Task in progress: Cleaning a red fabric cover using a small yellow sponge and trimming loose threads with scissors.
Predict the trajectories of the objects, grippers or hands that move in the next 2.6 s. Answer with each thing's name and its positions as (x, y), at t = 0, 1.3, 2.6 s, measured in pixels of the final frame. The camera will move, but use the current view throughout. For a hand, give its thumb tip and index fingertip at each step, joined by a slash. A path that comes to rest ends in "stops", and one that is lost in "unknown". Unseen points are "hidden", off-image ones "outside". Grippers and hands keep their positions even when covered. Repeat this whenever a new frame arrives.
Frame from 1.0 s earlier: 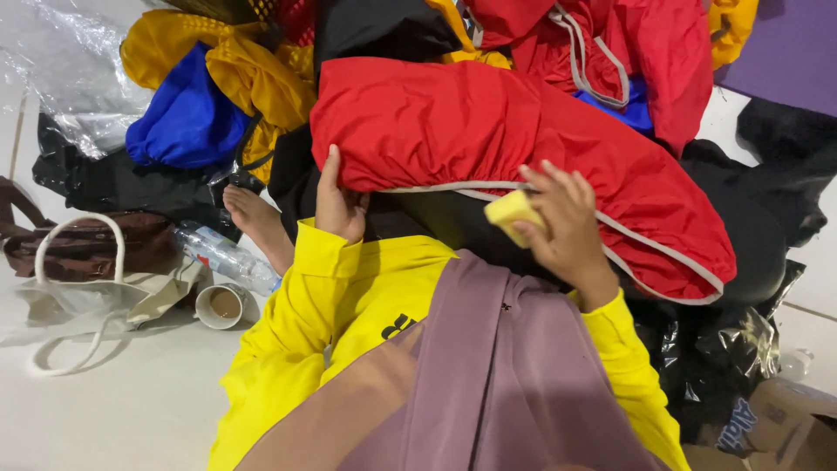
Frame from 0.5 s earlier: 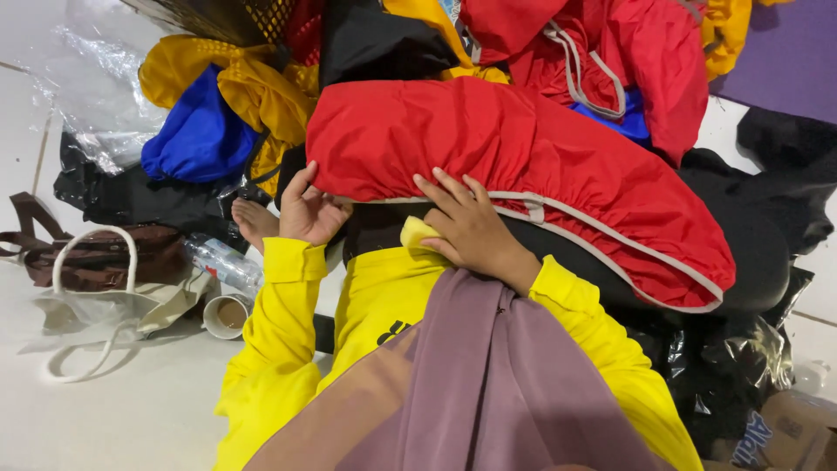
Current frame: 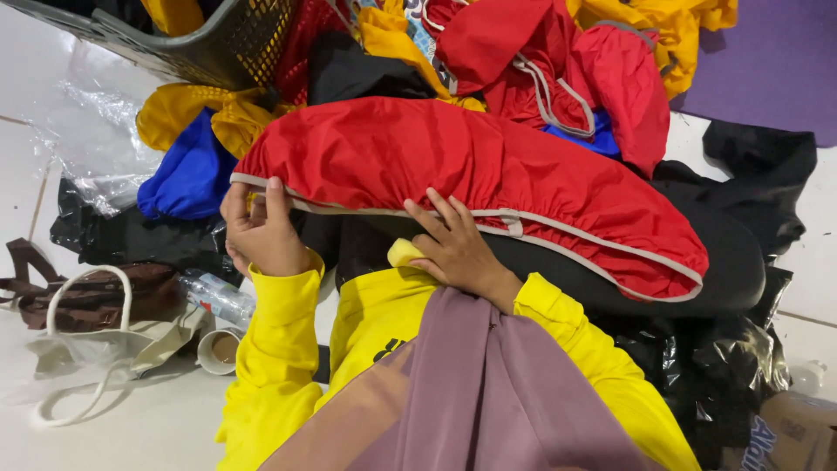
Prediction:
red fabric cover with grey trim: (477, 177) (535, 176) (509, 195)
small yellow sponge: (405, 254) (469, 203) (662, 286)
left hand: (273, 180)/(246, 173) (487, 238)/(488, 227) (534, 292)/(573, 255)
right hand: (403, 264)/(415, 240) (467, 208)/(478, 192) (678, 279)/(671, 281)

